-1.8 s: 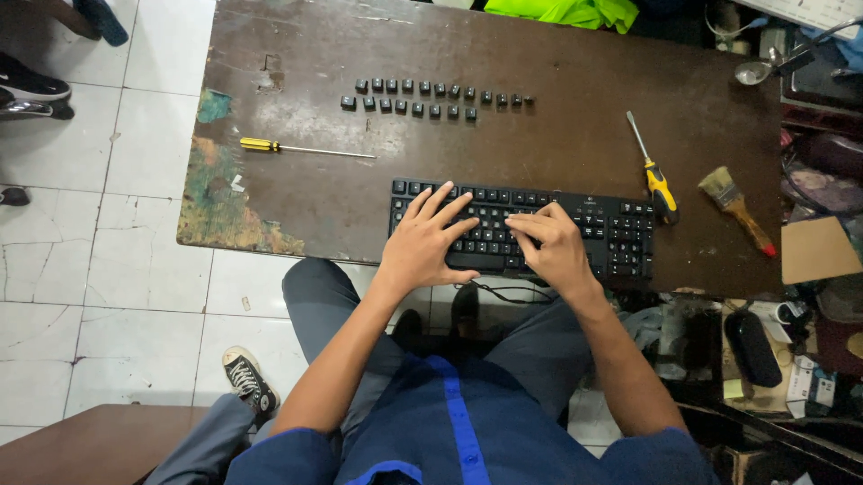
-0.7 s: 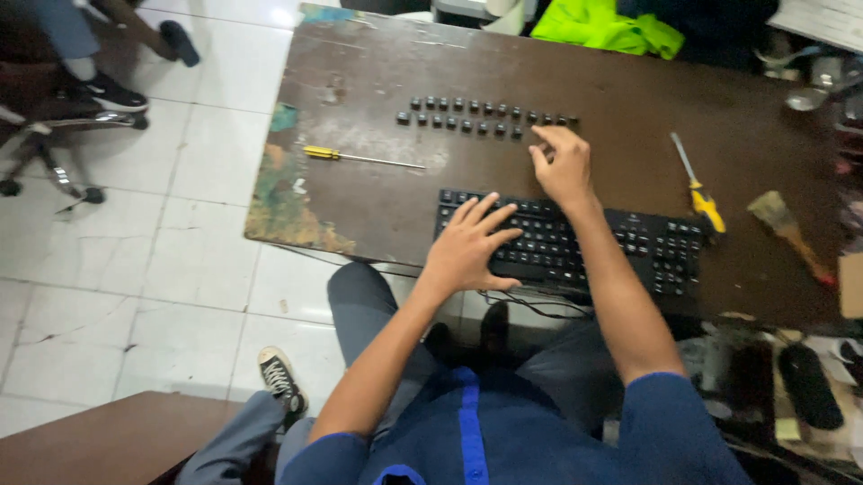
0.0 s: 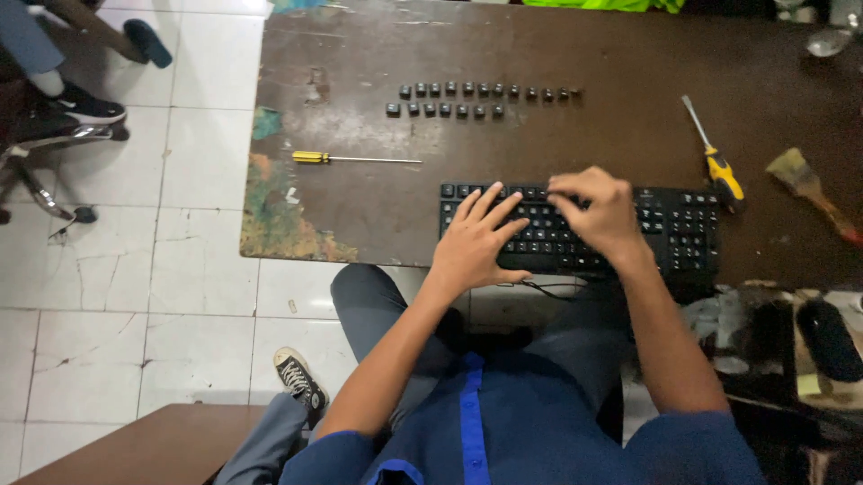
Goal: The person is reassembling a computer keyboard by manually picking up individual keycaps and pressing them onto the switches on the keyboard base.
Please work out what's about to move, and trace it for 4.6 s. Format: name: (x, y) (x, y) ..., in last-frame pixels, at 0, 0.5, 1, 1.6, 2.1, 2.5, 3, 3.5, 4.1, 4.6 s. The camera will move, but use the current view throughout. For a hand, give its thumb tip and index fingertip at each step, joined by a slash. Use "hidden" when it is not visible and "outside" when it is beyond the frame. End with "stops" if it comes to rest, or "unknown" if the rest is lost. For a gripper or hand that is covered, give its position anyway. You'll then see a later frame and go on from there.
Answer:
black keycap: (550, 193) (555, 222) (554, 219) (553, 224) hidden hidden hidden hidden hidden hidden
left hand: (524, 278)/(525, 224) (527, 278)/(528, 224) (526, 278)/(529, 225) (546, 235)/(547, 224) (546, 236)/(551, 229) (548, 241)/(549, 229) (543, 227)/(543, 223) (537, 221)/(536, 219) (559, 246)/(559, 221) (509, 153)/(513, 140)
right hand: (552, 198)/(547, 189) (556, 230)/(551, 226) (555, 227)/(550, 226) (553, 230)/(549, 224) (595, 199)/(600, 181) (617, 186)/(623, 178) (618, 186)/(620, 183) stops

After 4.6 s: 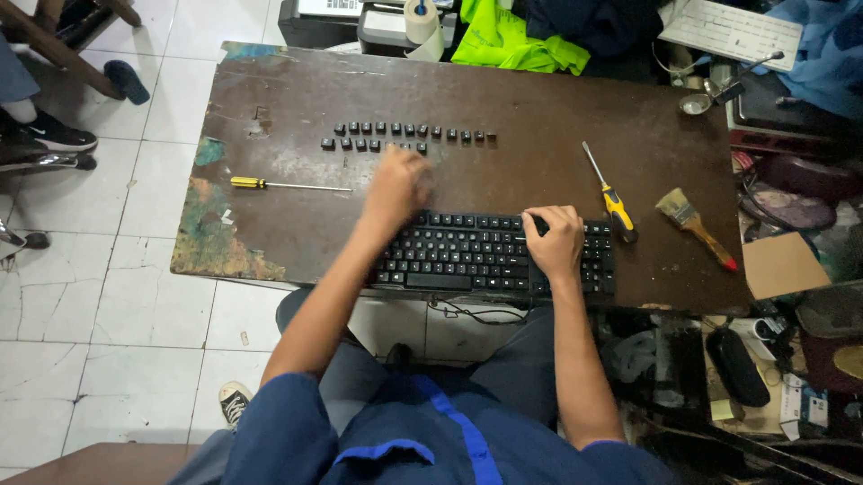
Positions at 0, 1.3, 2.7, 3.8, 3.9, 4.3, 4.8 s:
black keycap: (422, 148) (453, 244) hidden hidden hidden hidden hidden
left hand: (426, 182)/(428, 171) (450, 252)/(453, 249) (449, 238)/(445, 230) (466, 278)/(464, 255) (468, 279)/(467, 254) (465, 278)/(478, 254) (488, 298)/(484, 246)

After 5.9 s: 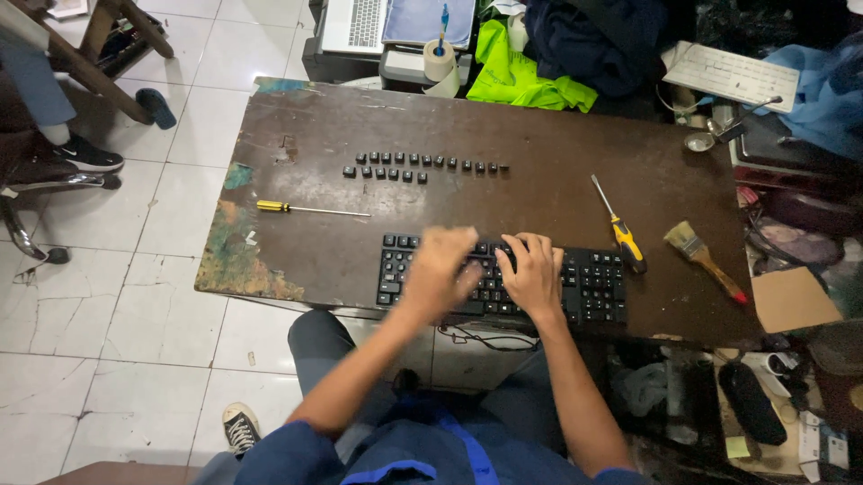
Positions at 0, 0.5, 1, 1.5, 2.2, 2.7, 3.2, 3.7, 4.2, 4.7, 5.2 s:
black keycap: (422, 178) (423, 180) (457, 228) (458, 267) (453, 271) hidden hidden hidden hidden hidden hidden
left hand: (474, 265)/(477, 235) (420, 191)/(426, 179) (450, 239)/(460, 224) (452, 279)/(458, 275) (449, 274)/(456, 268) (455, 271)/(458, 263) (457, 275)/(461, 267) (465, 290)/(466, 279) (462, 290)/(467, 280) (442, 248)/(449, 241) (404, 184)/(411, 181)

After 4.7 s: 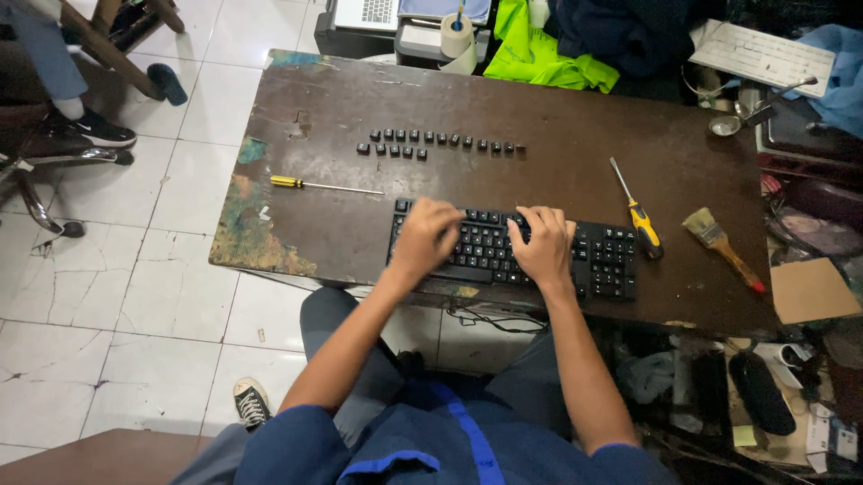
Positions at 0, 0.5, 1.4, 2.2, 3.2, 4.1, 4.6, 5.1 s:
black keycap: (422, 154) (423, 157) (456, 239) (456, 234) hidden hidden hidden hidden
black keycap: (407, 151) (407, 151) (407, 151) (407, 151) (407, 151) (412, 156) (450, 226) (446, 235)
left hand: (455, 225)/(463, 219) (417, 161)/(425, 158) (455, 245)/(458, 239) (451, 243)/(453, 242) (457, 245)/(454, 235) (408, 160)/(415, 162) (444, 235)/(452, 228) (441, 244)/(447, 241)

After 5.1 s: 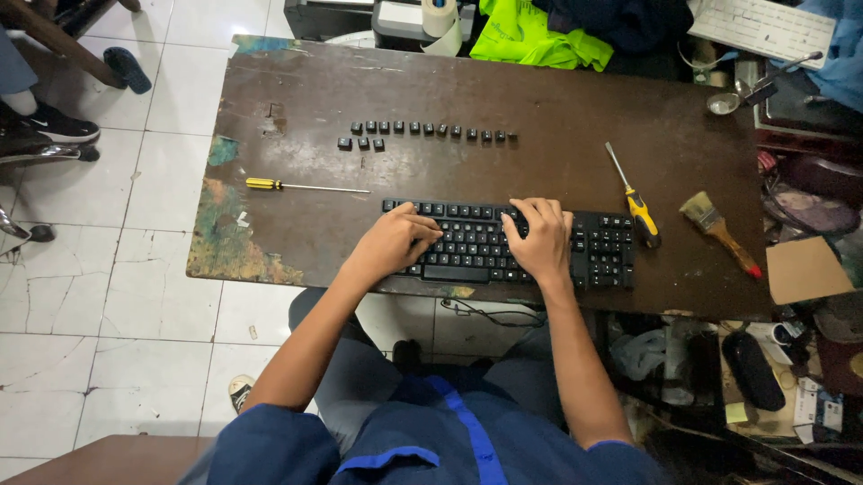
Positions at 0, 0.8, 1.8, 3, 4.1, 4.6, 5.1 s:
black keycap: (379, 144) (379, 144) (379, 144) (379, 144) (379, 144) (381, 146) (408, 180)
left hand: (433, 244)/(439, 241) (433, 242)/(442, 236) (432, 245)/(436, 237) (433, 237)/(438, 220) (437, 250)/(443, 237) (379, 149)/(383, 143) (408, 190)/(413, 178)

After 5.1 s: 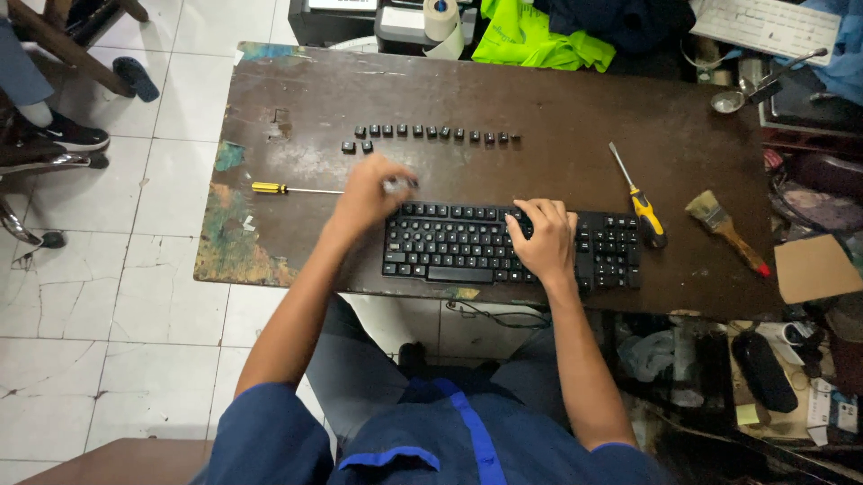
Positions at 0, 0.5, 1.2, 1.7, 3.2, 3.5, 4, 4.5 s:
black keycap: (411, 183) (431, 236) (426, 235) hidden hidden hidden hidden hidden
left hand: (411, 193)/(416, 181) (428, 246)/(431, 241) (424, 235)/(426, 229) (429, 239)/(430, 235) (445, 265)/(424, 224) (441, 262)/(429, 233) (366, 168)/(371, 150) (372, 161)/(385, 154)

